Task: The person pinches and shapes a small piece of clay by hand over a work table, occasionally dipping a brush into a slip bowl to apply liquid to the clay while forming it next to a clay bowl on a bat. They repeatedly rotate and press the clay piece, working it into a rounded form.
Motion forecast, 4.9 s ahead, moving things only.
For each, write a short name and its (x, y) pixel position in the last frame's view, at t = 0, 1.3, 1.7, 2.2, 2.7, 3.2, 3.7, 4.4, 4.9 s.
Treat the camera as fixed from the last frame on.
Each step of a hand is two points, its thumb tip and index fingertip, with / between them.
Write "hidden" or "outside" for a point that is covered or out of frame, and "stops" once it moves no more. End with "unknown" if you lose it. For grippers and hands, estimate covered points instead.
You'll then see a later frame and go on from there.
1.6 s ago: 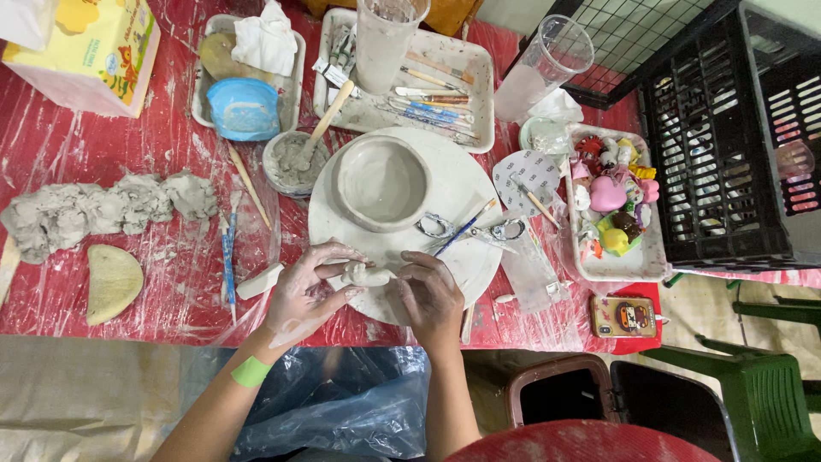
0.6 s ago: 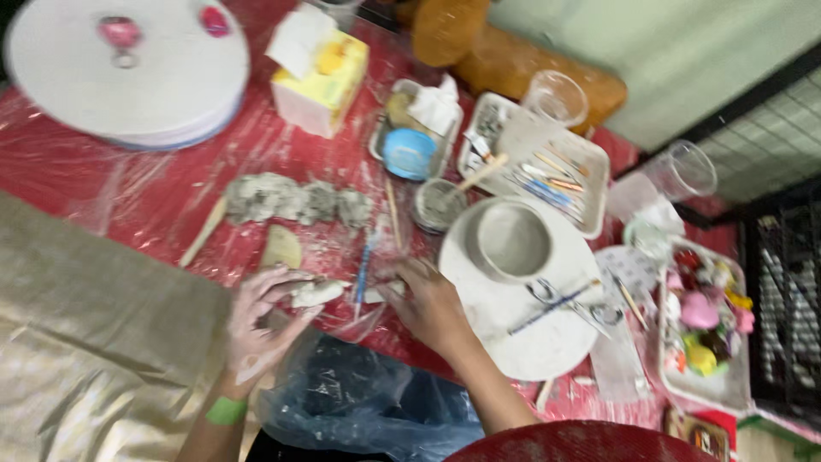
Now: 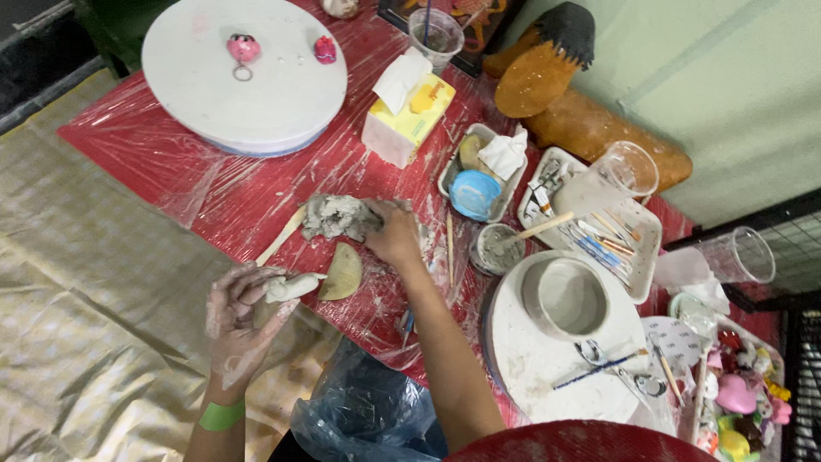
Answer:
small grey clay figure: (293, 287) (489, 399) (492, 399) (494, 401) (499, 403) (497, 400) (499, 400) (492, 398) (490, 398)
left hand: (293, 303)/(253, 266) (476, 415)/(481, 370) (478, 415)/(485, 371) (478, 418)/(486, 375) (477, 415)/(485, 372) (478, 415)/(483, 370) (481, 412)/(487, 370) (477, 411)/(483, 365) (472, 412)/(481, 369)
right hand: (354, 221)/(357, 188) (514, 415)/(518, 403) (517, 413)/(514, 394) (516, 412)/(517, 402) (520, 412)/(536, 409) (512, 413)/(538, 403) (523, 415)/(541, 417) (518, 418)/(518, 405) (518, 414)/(511, 399)

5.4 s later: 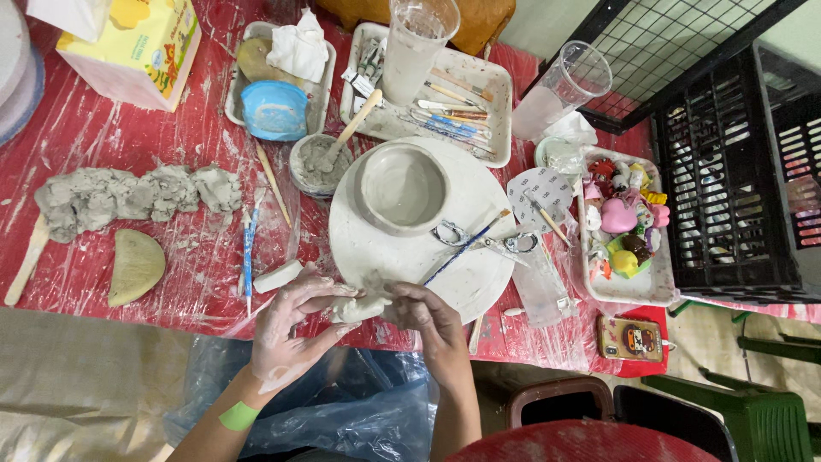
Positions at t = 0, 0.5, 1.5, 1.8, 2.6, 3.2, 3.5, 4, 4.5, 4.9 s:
small grey clay figure: (361, 308) (365, 306) (410, 290) (399, 290) (377, 292) (385, 291) (380, 290) (378, 295) (381, 298) (385, 304)
left hand: (349, 327)/(328, 281) (355, 326)/(333, 273) (394, 320)/(371, 272) (387, 312)/(373, 265) (373, 309)/(363, 265) (380, 308)/(365, 265) (375, 312)/(350, 261) (380, 317)/(353, 274) (379, 320)/(355, 272) (382, 324)/(356, 276)
right hand: (414, 304)/(396, 290) (393, 311)/(399, 302) (414, 304)/(421, 281) (403, 306)/(416, 281) (391, 318)/(405, 302) (402, 308)/(413, 295) (407, 312)/(415, 292) (400, 309)/(411, 297) (414, 309)/(417, 304) (417, 309)/(422, 305)

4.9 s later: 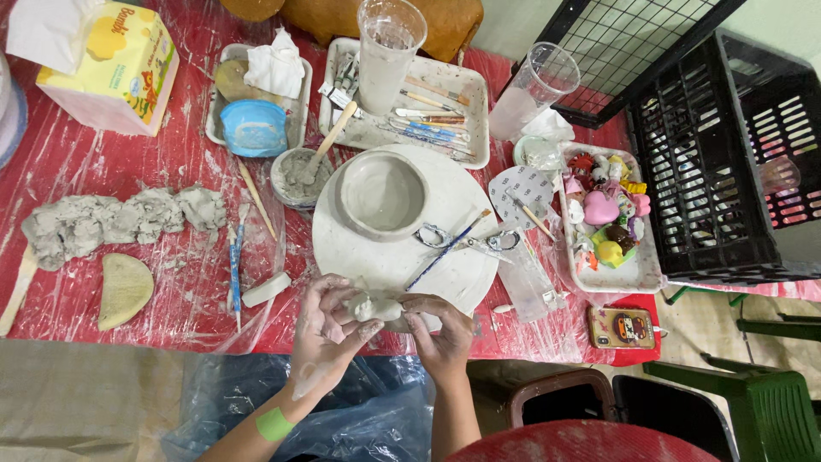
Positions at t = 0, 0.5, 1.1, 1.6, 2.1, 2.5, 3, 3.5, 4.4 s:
right hand: (407, 311)/(412, 307) (414, 318)/(417, 314) (417, 322)/(419, 304) (415, 314)/(411, 304) (413, 317)/(415, 310) (405, 319)/(410, 310) (398, 326)/(404, 313) (407, 315)/(412, 312) (414, 315)/(415, 297)

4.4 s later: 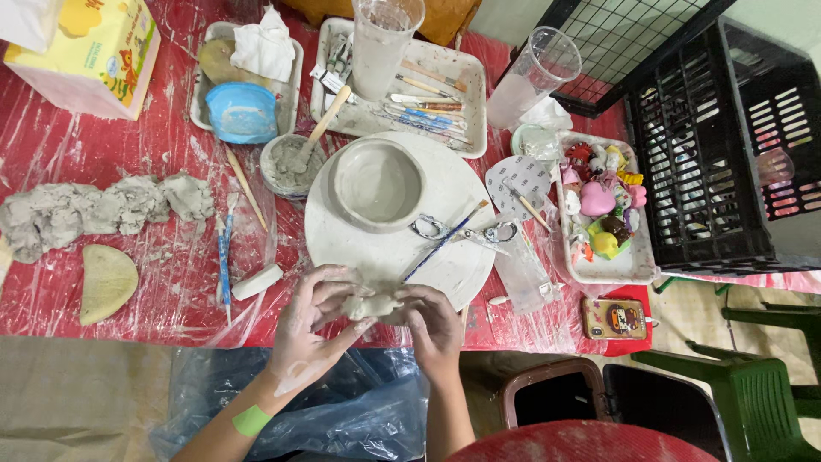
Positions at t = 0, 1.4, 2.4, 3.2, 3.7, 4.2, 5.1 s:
small grey clay figure: (369, 305) (370, 316) (367, 315) (361, 301) (329, 322) (363, 302) (246, 313)
left hand: (368, 325)/(345, 274) (377, 328)/(376, 304) (372, 328)/(383, 307) (376, 335)/(377, 300) (349, 342)/(346, 318) (373, 319)/(374, 285) (259, 323)/(240, 290)
right hand: (408, 309)/(409, 291) (397, 318)/(395, 303) (416, 308)/(415, 301) (430, 319)/(434, 315) (414, 327)/(418, 321) (431, 310)/(440, 288) (429, 300)/(438, 292)

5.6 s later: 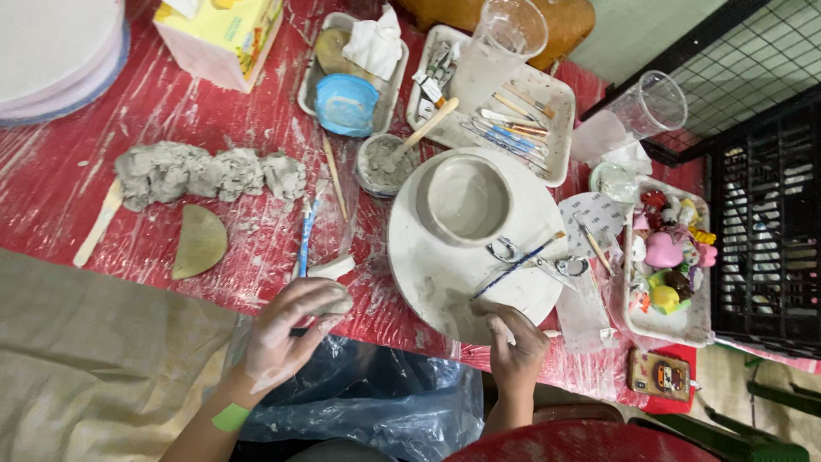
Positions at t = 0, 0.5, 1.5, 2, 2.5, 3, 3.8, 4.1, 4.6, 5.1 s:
small grey clay figure: (330, 304) (361, 308) (427, 317) (425, 314) stops
left hand: (337, 320)/(339, 296) (367, 328)/(372, 295) (427, 335)/(436, 293) (430, 335)/(438, 289) (429, 333)/(434, 285) (425, 323)/(437, 286) (428, 323)/(435, 287) (426, 325)/(435, 288) (429, 322)/(434, 286) (431, 321)/(437, 286)
right hand: (490, 316)/(486, 307) (498, 318)/(499, 302) (469, 330)/(482, 331) (473, 327)/(474, 316) (464, 322)/(469, 309) (459, 320)/(463, 311) (471, 319)/(466, 311) (469, 319)/(474, 313) (477, 323)/(486, 322) (477, 315)/(475, 296)

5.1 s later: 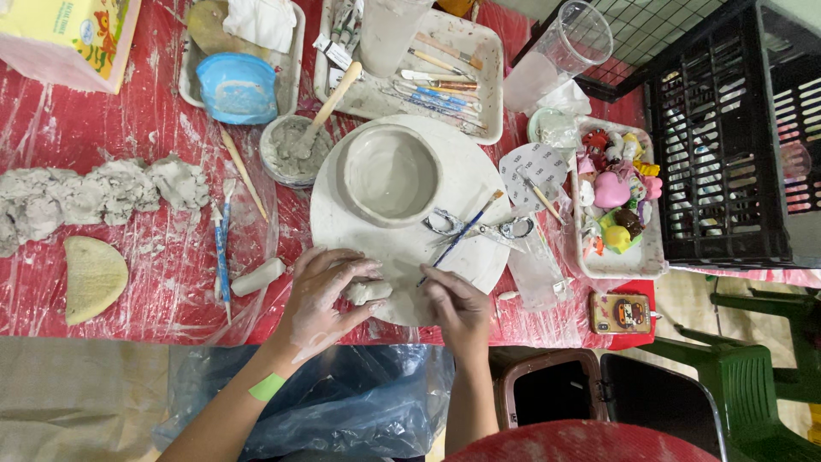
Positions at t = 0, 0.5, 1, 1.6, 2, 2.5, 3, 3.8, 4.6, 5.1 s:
left hand: (378, 302)/(376, 266) (377, 303)/(376, 268) (376, 302)/(378, 272) (378, 301)/(378, 275) (377, 304)/(381, 277) (377, 304)/(390, 287) (375, 307)/(382, 276) (378, 304)/(376, 276) (378, 305)/(368, 261) (377, 305)/(367, 263)
right hand: (430, 286)/(426, 267) (407, 294)/(407, 283) (400, 296)/(400, 283) (393, 301)/(393, 284) (406, 300)/(411, 276) (407, 296)/(410, 276) (395, 303)/(397, 283) (392, 301)/(397, 289) (391, 302)/(393, 286) (402, 310)/(393, 289)

